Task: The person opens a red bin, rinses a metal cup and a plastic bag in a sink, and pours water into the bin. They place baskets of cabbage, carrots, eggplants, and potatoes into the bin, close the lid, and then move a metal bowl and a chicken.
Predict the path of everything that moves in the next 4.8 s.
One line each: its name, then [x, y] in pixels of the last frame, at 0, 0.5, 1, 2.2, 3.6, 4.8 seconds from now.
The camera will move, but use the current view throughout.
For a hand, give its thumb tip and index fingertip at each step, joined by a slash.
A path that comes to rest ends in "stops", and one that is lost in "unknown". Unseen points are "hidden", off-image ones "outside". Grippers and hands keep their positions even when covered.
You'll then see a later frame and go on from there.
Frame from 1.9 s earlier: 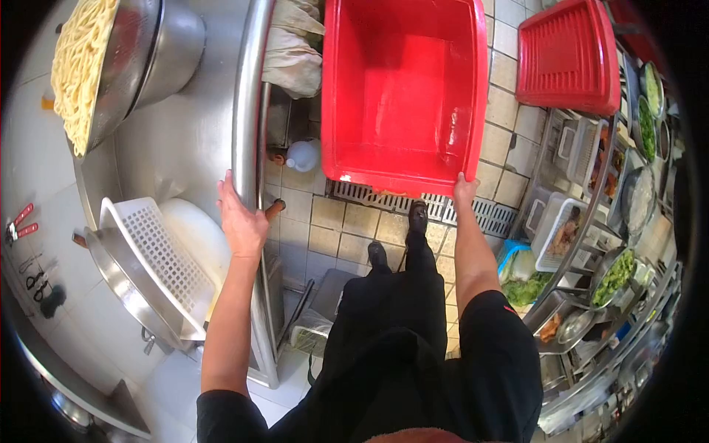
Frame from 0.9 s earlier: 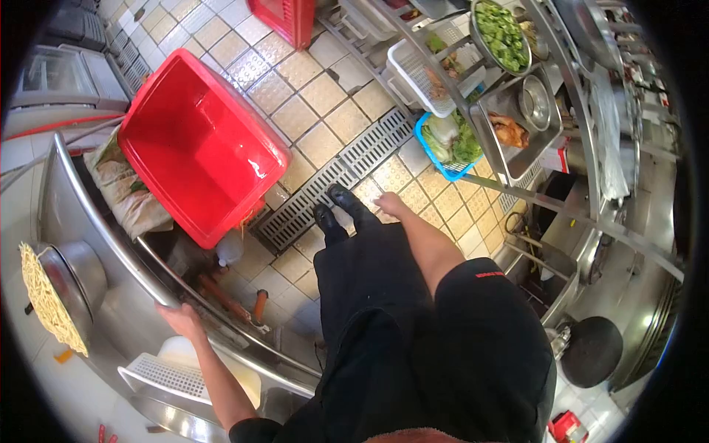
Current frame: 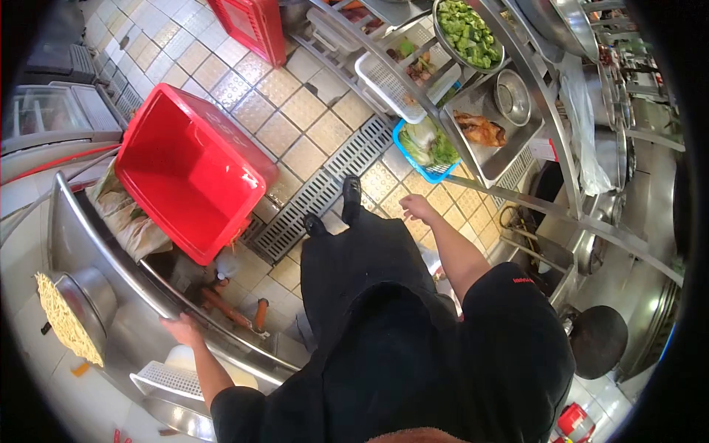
blue plastic basket: [427, 150] [427, 150] [427, 150] [427, 150] [427, 150] [411, 152]
leafy green cabbage: hidden hidden hidden hidden [438, 144] [424, 157]
white perforated basket: [404, 75] [404, 75] [404, 75] [408, 82] [415, 96] [415, 96]
left hand: [180, 315]/[162, 315] [179, 316]/[160, 318] [188, 265]/[155, 256] [332, 50]/[327, 55] [383, 155]/[376, 155] [385, 168]/[383, 170]
right hand: [400, 202]/[401, 204] [395, 175]/[396, 179] [363, 135]/[365, 140] [407, 114]/[400, 115] [429, 183]/[426, 188] [446, 179]/[448, 184]

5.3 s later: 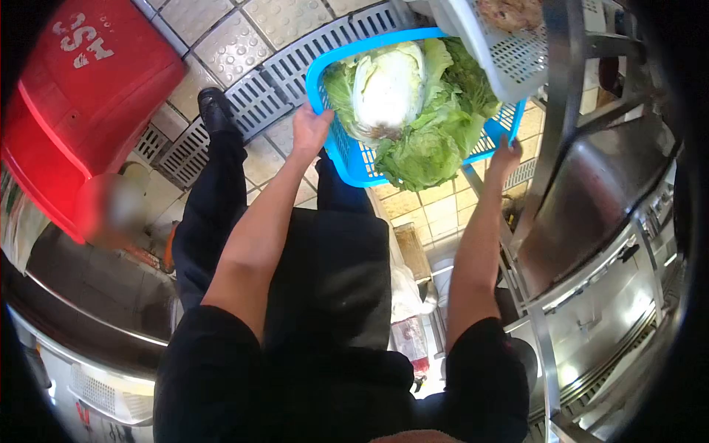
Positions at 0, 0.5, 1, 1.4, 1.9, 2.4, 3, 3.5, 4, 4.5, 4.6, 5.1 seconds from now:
blue plastic basket: [413, 109] [366, 107] [213, 162] [102, 227] hidden hidden [40, 162] [56, 150] [47, 132] stops
leafy green cabbage: [423, 150] [364, 160] [216, 253] [153, 334] [39, 333] hidden [32, 185] [45, 169] [33, 172] [30, 171] [18, 186] hidden
left hand: [330, 111]/[329, 110] [262, 110]/[263, 110] [118, 194]/[120, 188] [69, 257]/[66, 246] [68, 296]/[64, 287] [68, 290]/[71, 282] [89, 229]/[92, 227] [82, 213]/[102, 194] [49, 151]/[60, 165] [50, 162]/[59, 156] [37, 178]/[48, 163] [26, 125]/[30, 134]
right hand: [504, 134]/[512, 138] [474, 122]/[472, 125] [405, 146]/[409, 139] [452, 187]/[457, 164] unknown

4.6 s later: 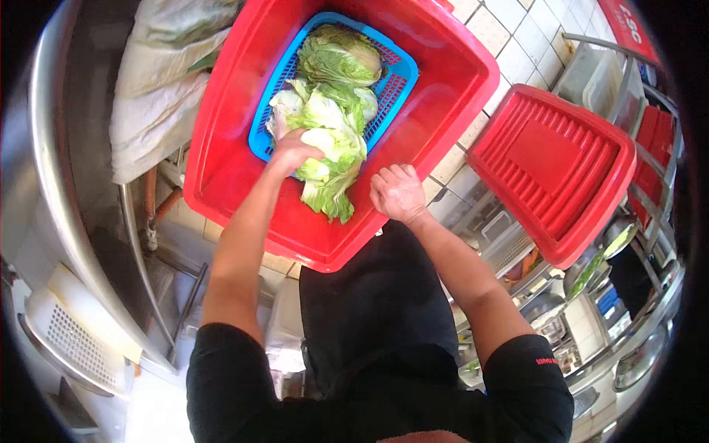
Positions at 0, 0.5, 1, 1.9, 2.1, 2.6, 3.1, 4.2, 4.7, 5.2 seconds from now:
leafy green cabbage: [332, 146] [360, 66] [369, 60] [362, 47] stops
white basket of carrots and purple vegetables: [517, 234] [517, 234] [517, 234] [517, 234] [517, 234] [504, 237] [505, 255] [490, 266] [462, 283] [407, 269]
left hand: [322, 154]/[316, 137] [336, 42]/[311, 28] [344, 68]/[324, 59] [377, 230]/[378, 199] [396, 237]/[408, 217] [410, 263]/[413, 253] [494, 246]/[493, 233] [499, 242]/[498, 238] [426, 271]/[427, 269] [294, 306]/[302, 292]
right hand: [376, 187]/[382, 187] [379, 187]/[384, 184] [380, 185]/[386, 182] [440, 207]/[440, 201] [461, 264]/[457, 259] [483, 267]/[486, 257] [477, 275]/[477, 268] [454, 293]/[458, 295] [420, 326]/[428, 321] [411, 341]/[422, 331]

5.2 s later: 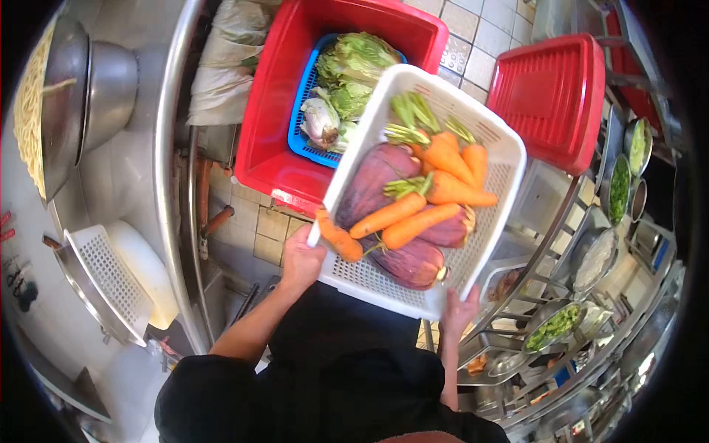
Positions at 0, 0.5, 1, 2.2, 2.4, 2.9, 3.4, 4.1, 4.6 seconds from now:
white basket of carrots and purple vegetables: [419, 194] [327, 151] [349, 120] [358, 85] [358, 75] stops
white perforated basket: [501, 288] [501, 288] [501, 288] [501, 288] [501, 288] [501, 288] [506, 277] [448, 284] [423, 278]
left hand: [323, 248]/[329, 232] [330, 245]/[324, 232] [413, 174]/[416, 174] [335, 142]/[336, 143] [332, 151]/[325, 151] [351, 188]/[349, 178] [374, 263]/[375, 260] [422, 285]/[430, 271] [362, 300]/[375, 274]
right hand: [453, 291]/[462, 279] [437, 150]/[434, 135] [369, 41]/[354, 39] [429, 121]/[432, 111] [459, 241]/[462, 239] [470, 307]/[457, 303] [484, 297]/[483, 295] [429, 331]/[432, 321] [462, 355]/[488, 342]

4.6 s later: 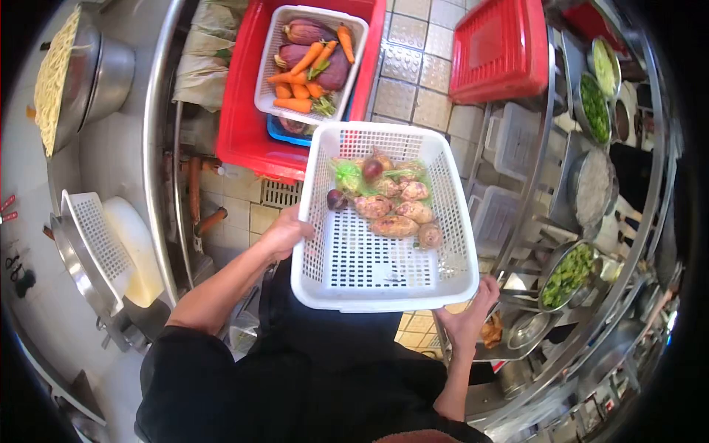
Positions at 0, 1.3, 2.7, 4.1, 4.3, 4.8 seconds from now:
red bin lid: [501, 50] [501, 50] [501, 50] [503, 34] [503, 34] [453, 43]
white perforated basket: [385, 218] [279, 73] [415, 146] [505, 172] [512, 154] [512, 154]
left hand: [312, 236]/[325, 211] [228, 59]/[228, 65] [357, 117]/[368, 100] [538, 28]/[512, 17] [538, 32]/[511, 21] [477, 32]/[463, 26]
right hand: [448, 300]/[475, 277] [328, 51]/[361, 57] [429, 250]/[431, 231] [485, 210]/[486, 210] [485, 152]/[475, 156] [471, 90]/[453, 81]

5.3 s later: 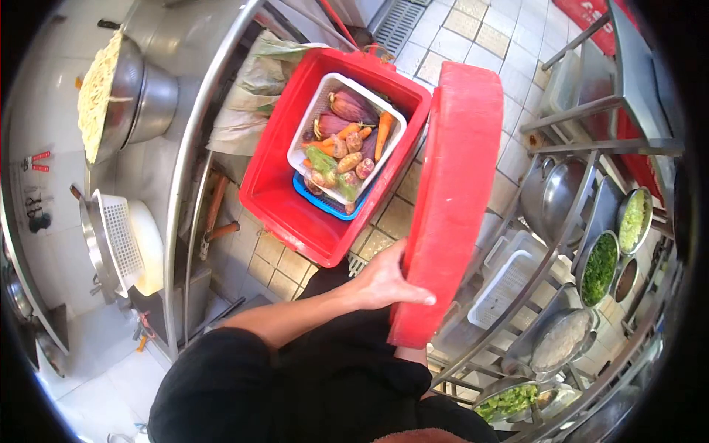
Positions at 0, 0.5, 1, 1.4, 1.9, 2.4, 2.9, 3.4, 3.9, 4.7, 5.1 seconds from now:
red bin lid: [449, 199] [335, 202] [317, 176] [323, 156] [327, 153] stops
white perforated basket: [120, 241] [120, 241] [120, 241] [120, 241] [120, 241] [120, 241] [120, 241] [143, 254] [176, 293] [244, 337] [287, 334]
metal colander bowl: [96, 246] [96, 246] [96, 246] [96, 246] [96, 246] [96, 246] [96, 246] [108, 257] [129, 284] [210, 335] [200, 298]
left hand: [431, 301]/[431, 241] [235, 261]/[274, 249] [259, 256]/[283, 247] [294, 241]/[277, 242] [138, 297]/[155, 286] [115, 283]/[124, 274] [124, 296]/[131, 282] [134, 323]/[140, 306] [155, 331]/[159, 317] [165, 337]/[165, 329] [134, 301]/[133, 291]
right hand: [443, 279]/[425, 260] [401, 269]/[401, 256] [354, 217]/[369, 204] [355, 194]/[380, 185] [362, 280]/[372, 270] [349, 273]/[364, 262] [315, 365]/[317, 363] [246, 370]/[257, 358] [166, 389]/[182, 359] [240, 385]/[258, 374] [266, 372]/[280, 363]

